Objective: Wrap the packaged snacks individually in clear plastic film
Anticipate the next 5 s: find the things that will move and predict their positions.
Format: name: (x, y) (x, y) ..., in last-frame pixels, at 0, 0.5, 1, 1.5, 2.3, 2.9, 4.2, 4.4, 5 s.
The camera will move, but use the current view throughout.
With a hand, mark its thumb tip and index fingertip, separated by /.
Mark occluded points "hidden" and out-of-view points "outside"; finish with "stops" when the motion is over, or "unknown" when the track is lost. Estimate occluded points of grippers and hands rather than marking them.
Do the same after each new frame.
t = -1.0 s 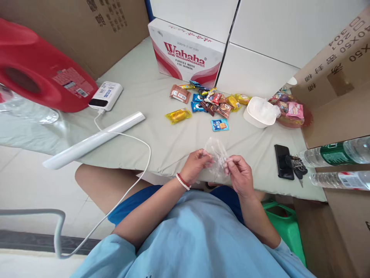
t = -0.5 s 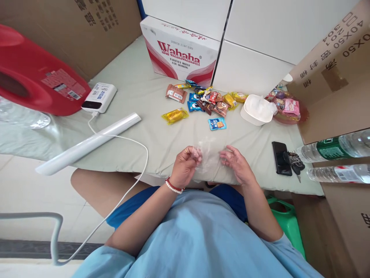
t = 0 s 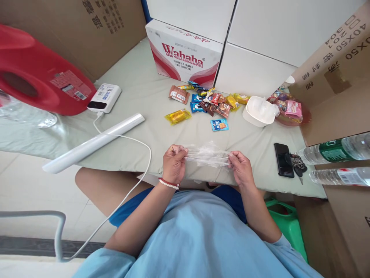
clear plastic film sheet: (208, 156) (210, 168) (215, 164) (209, 163) (207, 160) (214, 164) (209, 161) (202, 162) (202, 156)
left hand: (189, 150)/(177, 156) (195, 151)/(185, 159) (206, 162)/(201, 143) (198, 140)/(198, 146) (185, 137)/(178, 129) (197, 156)/(200, 145) (197, 155)/(197, 143) (194, 150)/(194, 138) (185, 155)/(186, 143)
right hand: (230, 154)/(230, 157) (220, 155)/(220, 154) (228, 152)/(229, 153) (226, 156)/(226, 153) (230, 148)/(234, 139) (247, 152)/(242, 153) (230, 130)/(230, 131) (215, 158)/(210, 151) (227, 167)/(220, 167)

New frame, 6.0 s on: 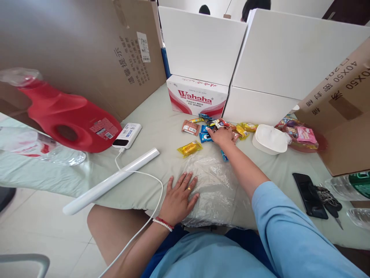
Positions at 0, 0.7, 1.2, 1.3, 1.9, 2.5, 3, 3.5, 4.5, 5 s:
clear plastic film sheet: (214, 189) (214, 189) (214, 189) (214, 189) (214, 189) (214, 189) (214, 189) (214, 189) (217, 186) (215, 176)
brown wrapped snack bar: (219, 135) (219, 131) (220, 132) (224, 131) (217, 188) (219, 185) (227, 182) (214, 187) (219, 186) (219, 186)
left hand: (197, 194)/(198, 179) (196, 193)/(198, 179) (201, 199)/(199, 179) (201, 199)/(199, 179) (201, 197)/(199, 178) (201, 196)/(200, 178) (201, 197)/(199, 177) (200, 196)/(199, 177) (185, 210)/(193, 208) (186, 166)/(182, 161)
right hand: (208, 128)/(222, 131) (221, 135)/(225, 132) (222, 138)/(227, 130) (225, 136)/(228, 130) (224, 187)/(217, 182) (222, 192)/(217, 178) (225, 192)/(226, 178) (216, 196)/(214, 181) (243, 218)/(239, 218) (243, 176)/(241, 175)

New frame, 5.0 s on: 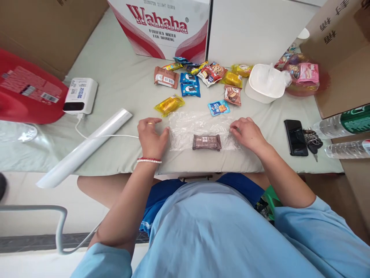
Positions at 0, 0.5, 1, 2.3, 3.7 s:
clear plastic film sheet: (202, 133) (206, 134) (196, 140) (200, 144) (200, 141)
left hand: (166, 125)/(161, 120) (202, 144)/(209, 138) (202, 146)/(204, 150) (182, 146)/(179, 143) (198, 152)/(203, 141)
right hand: (232, 129)/(230, 129) (206, 124)/(206, 118) (209, 145)/(201, 144) (209, 153)/(202, 152) (208, 138)/(205, 138)

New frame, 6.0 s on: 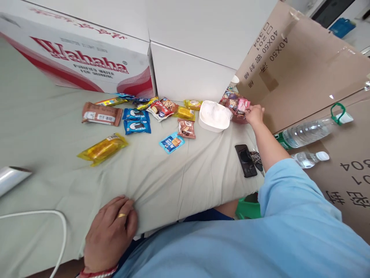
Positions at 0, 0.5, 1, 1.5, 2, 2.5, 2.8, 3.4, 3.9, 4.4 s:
clear plastic film sheet: (221, 114) (228, 111) (160, 216) (148, 226) (134, 231) (160, 218) (154, 223) (155, 211) (134, 233) (133, 252)
left hand: (133, 208)/(137, 201) (130, 211)/(135, 204) (139, 213)/(142, 208) (125, 221)/(129, 221) (133, 236)/(137, 220) (139, 233)/(142, 222) (133, 230)/(135, 225) (111, 220)/(115, 222) (38, 245)/(47, 252) outside

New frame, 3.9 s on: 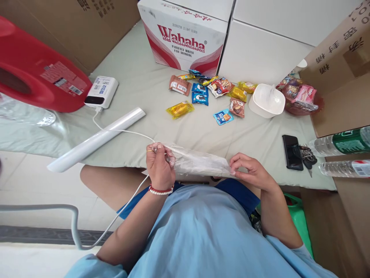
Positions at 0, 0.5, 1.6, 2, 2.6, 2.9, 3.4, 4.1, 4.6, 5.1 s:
clear plastic film sheet: (198, 163) (201, 169) (210, 160) (200, 154) (208, 150) (206, 149) (211, 144) (211, 147) (208, 147) (208, 147)
dark blue cookie packet: (200, 98) (200, 98) (200, 98) (200, 98) (200, 98) (200, 98) (200, 98) (200, 98) (199, 100) (202, 86)
left hand: (165, 140)/(162, 150) (190, 172)/(186, 172) (200, 147)/(197, 149) (166, 134)/(161, 130) (198, 153)/(200, 141) (199, 152)/(199, 138) (177, 145)/(177, 136) (191, 148)/(194, 135) stops
right hand: (232, 173)/(232, 174) (221, 146)/(217, 144) (230, 154)/(227, 154) (236, 150)/(234, 150) (229, 136)/(228, 130) (220, 142)/(221, 142) (236, 119)/(239, 116) (238, 143)/(232, 143) (203, 102)/(199, 95) (199, 93)/(199, 85)

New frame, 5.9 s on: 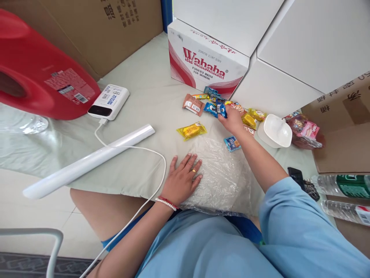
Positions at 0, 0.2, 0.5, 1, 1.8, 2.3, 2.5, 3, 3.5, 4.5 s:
dark blue cookie packet: (222, 110) (227, 119) (220, 103) (212, 103) (221, 172) (225, 166) (229, 168) (224, 167) (214, 170) (219, 173)
dark blue cookie packet: (210, 109) (210, 109) (210, 109) (208, 109) (214, 165) (217, 169) (217, 169) (219, 170) (212, 173) (219, 175)
left hand: (200, 175)/(202, 162) (201, 175)/(202, 162) (201, 175)/(202, 162) (200, 175)/(202, 162) (201, 175)/(203, 162) (201, 175)/(203, 162) (200, 175)/(202, 162) (200, 175)/(202, 163) (201, 175)/(203, 163) (187, 211)/(194, 193)
right hand: (219, 116)/(219, 108) (224, 120)/(225, 115) (217, 104)/(219, 101) (213, 112)/(214, 99) (223, 165)/(219, 162) (226, 176)/(224, 161) (232, 177)/(227, 160) (228, 175)/(222, 161) (217, 177)/(215, 163) (234, 216)/(234, 201)

